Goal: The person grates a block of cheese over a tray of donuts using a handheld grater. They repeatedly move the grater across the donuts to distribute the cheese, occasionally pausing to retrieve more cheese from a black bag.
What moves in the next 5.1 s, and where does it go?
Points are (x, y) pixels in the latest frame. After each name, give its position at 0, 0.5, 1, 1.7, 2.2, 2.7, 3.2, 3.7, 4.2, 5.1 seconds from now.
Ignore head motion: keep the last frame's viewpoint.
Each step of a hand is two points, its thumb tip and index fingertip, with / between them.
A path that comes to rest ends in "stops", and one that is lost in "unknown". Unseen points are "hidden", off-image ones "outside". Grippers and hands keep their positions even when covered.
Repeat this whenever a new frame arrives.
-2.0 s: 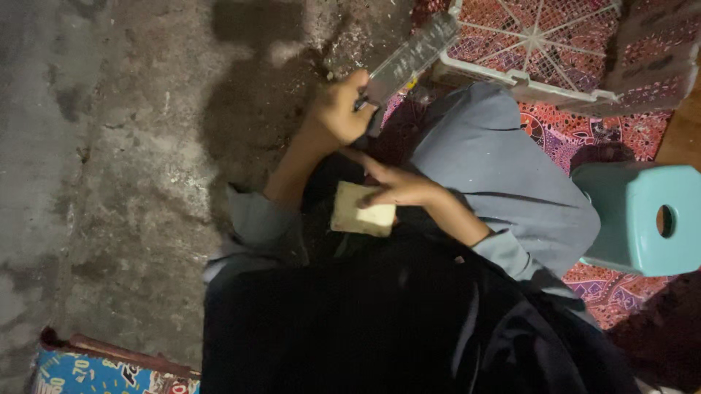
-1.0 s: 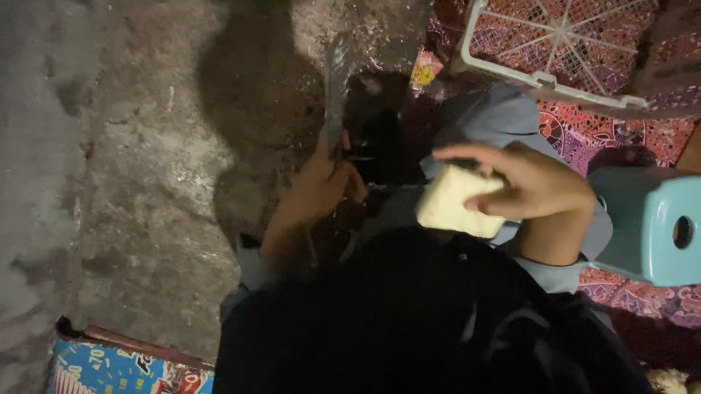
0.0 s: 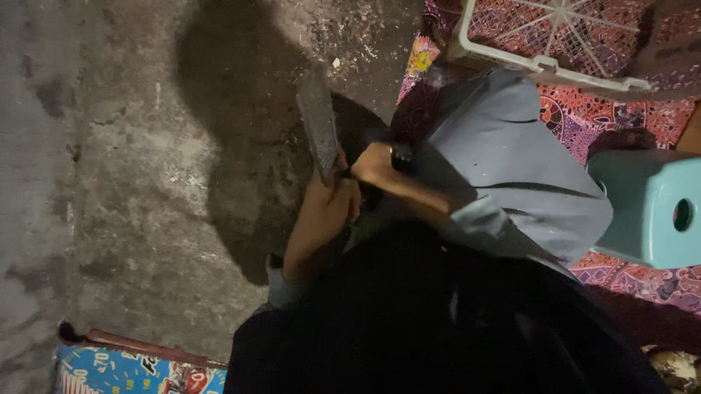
metal handheld grater: (318, 120) (317, 122) (326, 115) (245, 1) outside outside outside (374, 11) outside outside
square cheese block: (419, 183) (404, 176) (429, 165) (485, 178) (599, 177) (501, 208) (581, 115) (501, 151) (533, 134) (531, 161)
long cheese slab: hidden hidden hidden (433, 119) (684, 116) (432, 177) (652, 21) (530, 82) (577, 50) (549, 98)
black plastic bag: (375, 164) (371, 165) (374, 155) (381, 101) (440, 94) (447, 101) (464, 31) (455, 44) (464, 2) (427, 96)
left hand: (345, 184)/(349, 163) (352, 181)/(356, 168) (347, 179)/(352, 166) (308, 97)/(310, 78) (351, 45)/(352, 33) (462, 40)/(474, 23) (429, 29)/(444, 7) (416, 46)/(440, 32) (413, 5)/outside outside
right hand: (343, 168)/(361, 155) (398, 153)/(389, 157) (374, 171)/(375, 165) (433, 136)/(449, 100) (692, 131)/(637, 116) (453, 181)/(450, 154) (654, 47)/(601, 51) (540, 91)/(512, 94) (588, 68)/(548, 65) (573, 96)/(544, 89)

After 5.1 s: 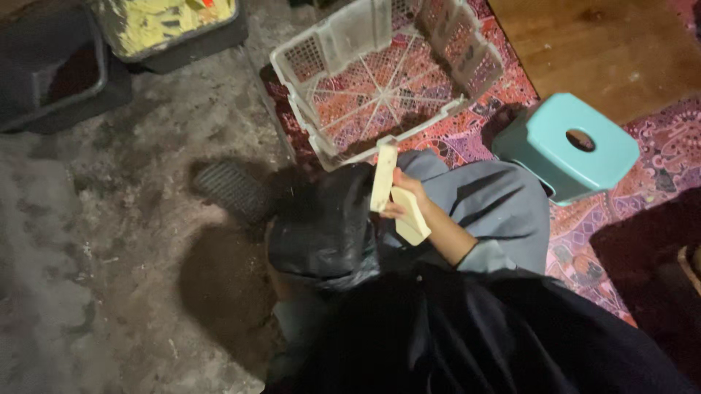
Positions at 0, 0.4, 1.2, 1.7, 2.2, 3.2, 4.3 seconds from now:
metal handheld grater: (232, 189) (294, 147) (430, 284) (497, 281) (550, 344) (567, 277) outside
square cheese block: (410, 216) (422, 210) (526, 266) (646, 329) hidden hidden outside
long cheese slab: (383, 177) (400, 161) outside (592, 286) hidden hidden hidden
black plastic bag: (323, 224) (355, 203) (585, 246) (583, 268) (563, 276) outside hidden
left hand: (266, 192)/(271, 182) (287, 180)/(296, 173) (496, 235)/(492, 224) (558, 250)/(551, 244) (594, 327)/(611, 328) (546, 277)/(547, 279) outside
right hand: (394, 167)/(377, 175) (415, 163)/(398, 170) outside (609, 311)/(623, 291) (574, 304)/(583, 300) outside outside

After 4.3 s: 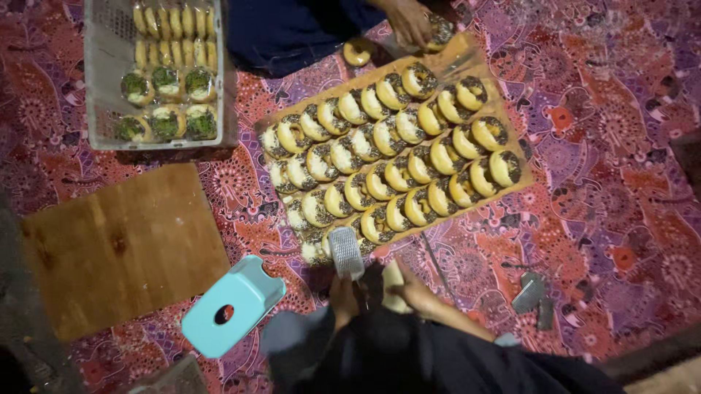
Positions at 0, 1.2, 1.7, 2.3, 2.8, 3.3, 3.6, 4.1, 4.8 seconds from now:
metal handheld grater: (346, 253) (416, 197) (434, 131) (436, 126) (445, 144) (442, 128) (439, 125) (436, 128) (442, 158)
square cheese block: (394, 288) (464, 213) (447, 120) (469, 118) (483, 157) (452, 120) (443, 115) hidden hidden
left hand: (346, 273)/(354, 273) (416, 215)/(424, 225) (446, 154)/(444, 152) (449, 149)/(453, 159) (454, 165)/(451, 168) (449, 151)/(450, 147) (453, 148)/(453, 146) (454, 148)/(446, 140) (451, 177)/(449, 188)
right hand: (387, 287)/(394, 252) (461, 217)/(467, 197) (452, 128)/(453, 111) (484, 108)/(465, 109) (497, 150)/(473, 141) (453, 122)/(454, 107) (448, 120)/(449, 105) (440, 122)/(440, 105) (439, 122)/(439, 109)

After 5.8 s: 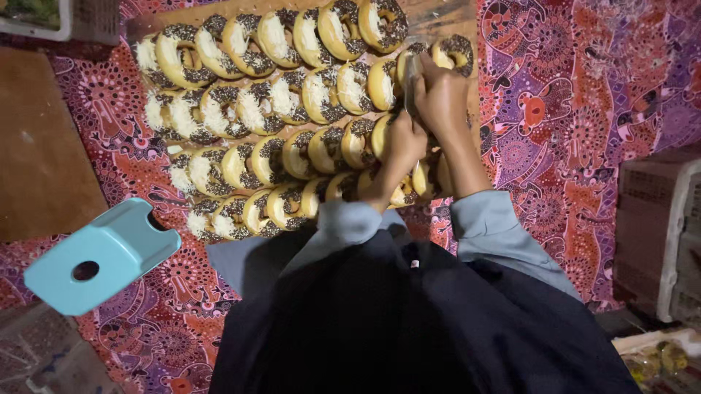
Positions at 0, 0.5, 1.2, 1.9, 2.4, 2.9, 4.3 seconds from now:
metal handheld grater: (411, 85) (414, 167) (450, 70) (446, 98) (435, 85) (436, 102) (371, 270)
square cheese block: (441, 86) (437, 77) (459, 76) (480, 75) (445, 63) (439, 62) (524, 307)
left hand: (417, 121)/(416, 126) (414, 192)/(415, 195) (453, 111)/(450, 117) (447, 127)/(449, 142) (446, 113)/(440, 117) (443, 129)/(439, 133) (363, 292)/(364, 298)
right hand: (418, 77)/(422, 56) (442, 69)/(445, 48) (456, 62)/(455, 52) (489, 70)/(490, 55) (453, 65)/(457, 65) (447, 66)/(451, 58) (506, 314)/(516, 291)

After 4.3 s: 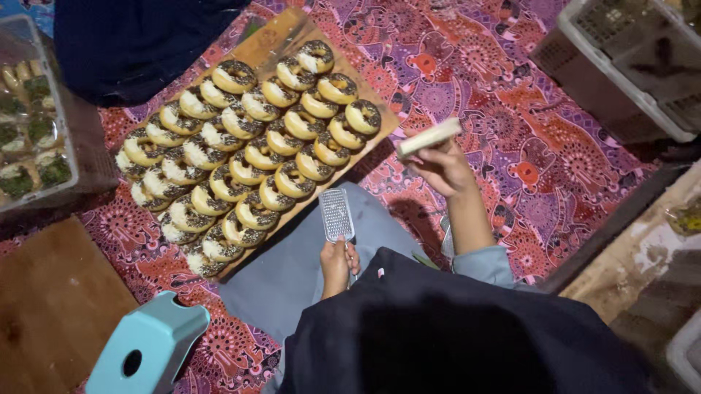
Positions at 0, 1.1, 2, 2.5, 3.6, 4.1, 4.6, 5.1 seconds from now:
metal handheld grater: (336, 214) (272, 237) (222, 206) (230, 214) (271, 216) (258, 183) (289, 193) (276, 179)
square cheese block: (428, 138) (279, 226) (191, 194) (200, 197) (220, 173) (231, 167) (261, 136) (250, 156)
left hand: (340, 237)/(345, 243) (287, 255)/(292, 260) (241, 224)/(241, 220) (245, 228)/(250, 232) (285, 233)/(288, 241) (277, 198)/(277, 199) (302, 212)/(306, 221) (295, 191)/(297, 194)
right hand: (421, 153)/(414, 130) (285, 236)/(274, 207) (193, 203)/(184, 181) (199, 201)/(189, 183) (217, 178)/(213, 158) (231, 171)/(225, 153) (262, 141)/(257, 121) (253, 158)/(240, 143)

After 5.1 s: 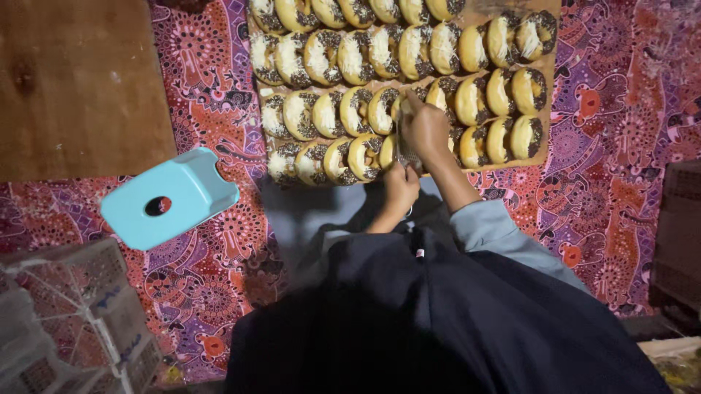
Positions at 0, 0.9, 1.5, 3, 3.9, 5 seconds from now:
metal handheld grater: (401, 138) (389, 175) (463, 133) (466, 157) (525, 113) (372, 215)
square cheese block: (406, 108) (400, 104) (489, 98) (473, 94) (574, 89) (443, 171)
left hand: (412, 164)/(410, 167) (394, 198)/(395, 209) (459, 162)/(455, 170) (468, 183)/(463, 189) (522, 146)/(513, 147) (373, 240)/(374, 255)
right hand: (408, 114)/(408, 88) (397, 111)/(406, 86) (490, 106)/(504, 79) (476, 99)/(480, 80) (569, 95)/(581, 67) (442, 171)/(454, 146)

